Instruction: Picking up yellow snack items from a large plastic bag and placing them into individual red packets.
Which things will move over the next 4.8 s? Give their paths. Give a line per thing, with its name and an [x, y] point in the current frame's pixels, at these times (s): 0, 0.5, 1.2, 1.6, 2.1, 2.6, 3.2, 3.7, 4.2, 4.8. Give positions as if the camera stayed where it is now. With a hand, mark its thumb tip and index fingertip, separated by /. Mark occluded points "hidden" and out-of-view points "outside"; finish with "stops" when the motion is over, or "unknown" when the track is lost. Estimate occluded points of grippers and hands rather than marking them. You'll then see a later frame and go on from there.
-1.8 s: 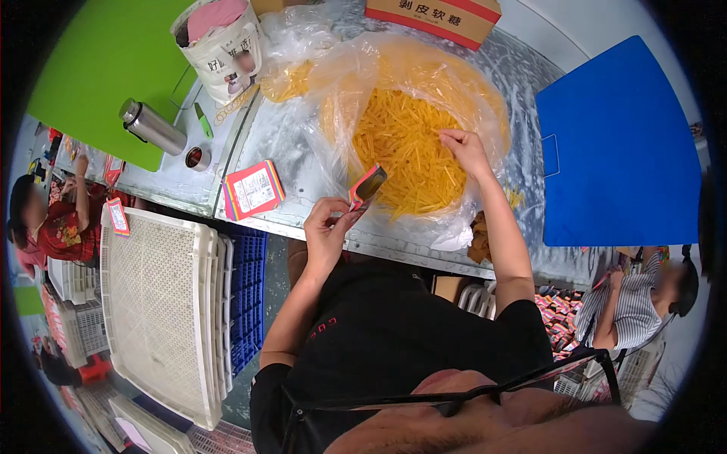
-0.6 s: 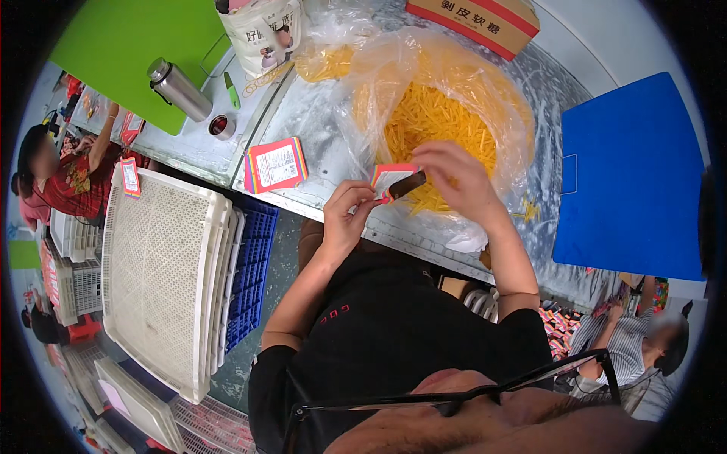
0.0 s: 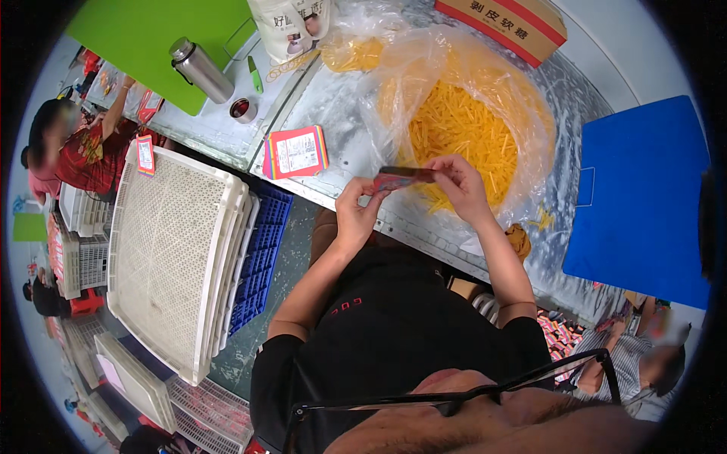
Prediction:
red snack packet: [401, 178] [381, 198] [338, 210] [332, 215] [158, 190] [142, 148] stops
left hand: [384, 194]/[378, 188] [354, 203]/[352, 201] [329, 216]/[326, 214] [337, 215]/[333, 193] [170, 186]/[169, 183] [150, 157]/[142, 157] [151, 149]/[139, 153] [293, 172]/[291, 145] [302, 173]/[299, 159] [297, 173]/[300, 159]
right hand: [436, 182]/[435, 173] [410, 185]/[407, 181] [366, 188]/[362, 186] [362, 202]/[358, 197] [375, 189]/[372, 186] [385, 192]/[383, 190] [445, 180]/[440, 173] [462, 153]/[458, 136] [468, 155]/[467, 141] [482, 148]/[479, 142]

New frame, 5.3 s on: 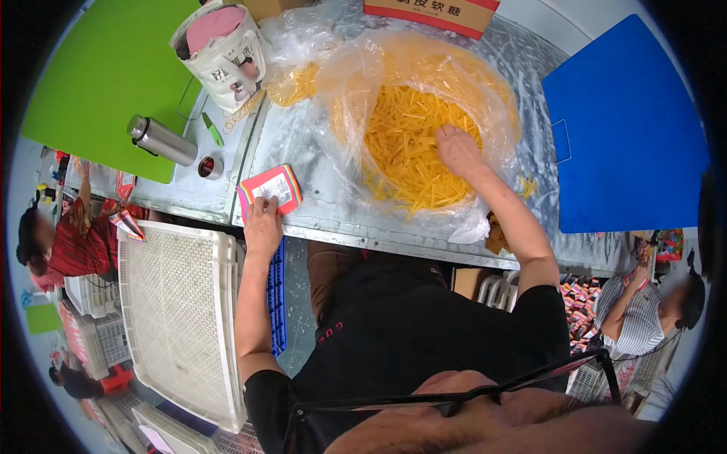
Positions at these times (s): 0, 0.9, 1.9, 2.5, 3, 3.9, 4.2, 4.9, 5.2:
red snack packet: [271, 192] [271, 192] [272, 194] [274, 196] [425, 246] [414, 236] [418, 239] [410, 235] [400, 235]
bunch of yellow snack sticks: hidden [431, 166] [439, 186] [434, 183] [410, 187] [422, 196] [424, 200] [433, 192] [436, 189]
left hand: [276, 215]/[274, 199] [287, 218]/[282, 204] [280, 209]/[278, 207] [277, 212]/[273, 208] [410, 239]/[412, 230] [395, 240]/[401, 229] [395, 244]/[403, 231] [386, 242]/[391, 231] [374, 245]/[381, 233]
right hand: [443, 144]/[442, 138] [425, 173]/[418, 165] [433, 189]/[424, 183] [431, 185]/[424, 179] [409, 181]/[393, 188] [417, 204]/[402, 191] [420, 205]/[406, 194] [423, 196]/[412, 183] [428, 195]/[417, 182]

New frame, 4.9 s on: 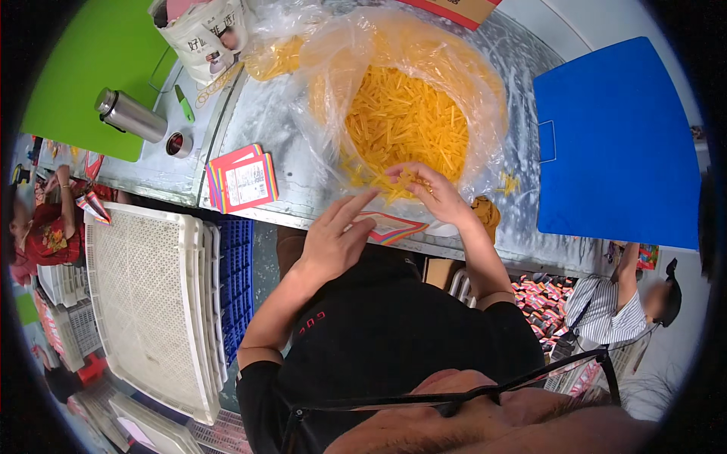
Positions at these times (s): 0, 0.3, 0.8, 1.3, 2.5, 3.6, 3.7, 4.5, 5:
red snack packet: [391, 228] [379, 227] [381, 231] [341, 196] [343, 178] [337, 177] [336, 177] [345, 189] [353, 187]
bunch of yellow snack sticks: [416, 183] [419, 180] [421, 179] [454, 142] [455, 135] [372, 171] [372, 172] hidden hidden
left hand: [364, 234]/[370, 223] [350, 236]/[359, 224] [356, 236]/[362, 224] [322, 220]/[320, 212] [334, 199]/[327, 195] [332, 201]/[329, 197] [333, 202]/[332, 198] [343, 206]/[338, 203] [348, 203]/[339, 200]
right hand: [405, 186]/[394, 171] [410, 185]/[400, 171] [412, 181]/[405, 170] [449, 141]/[452, 137] [458, 133]/[447, 134] [399, 174]/[388, 163] [397, 175]/[388, 165] [381, 188]/[377, 183] [378, 189]/[374, 177]

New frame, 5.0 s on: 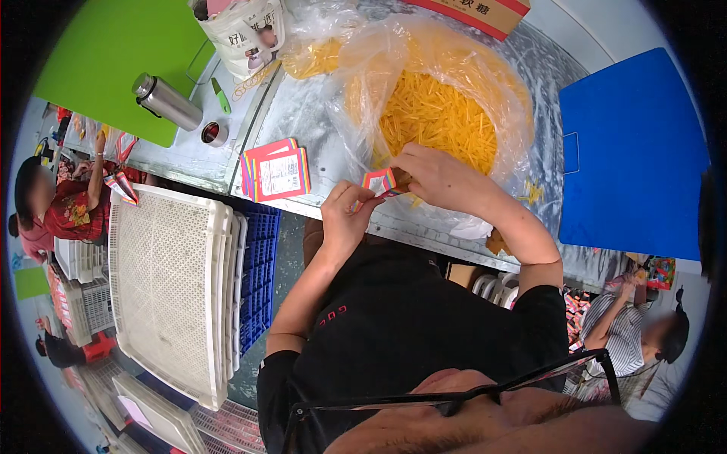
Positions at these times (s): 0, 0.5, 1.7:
red snack packet: [384, 184] [384, 180] [319, 181]
left hand: [378, 200]/[370, 195] [373, 197]/[364, 193] [315, 193]/[313, 175]
right hand: [409, 186]/[405, 175] [405, 176]/[389, 162] [368, 184]/[353, 159]

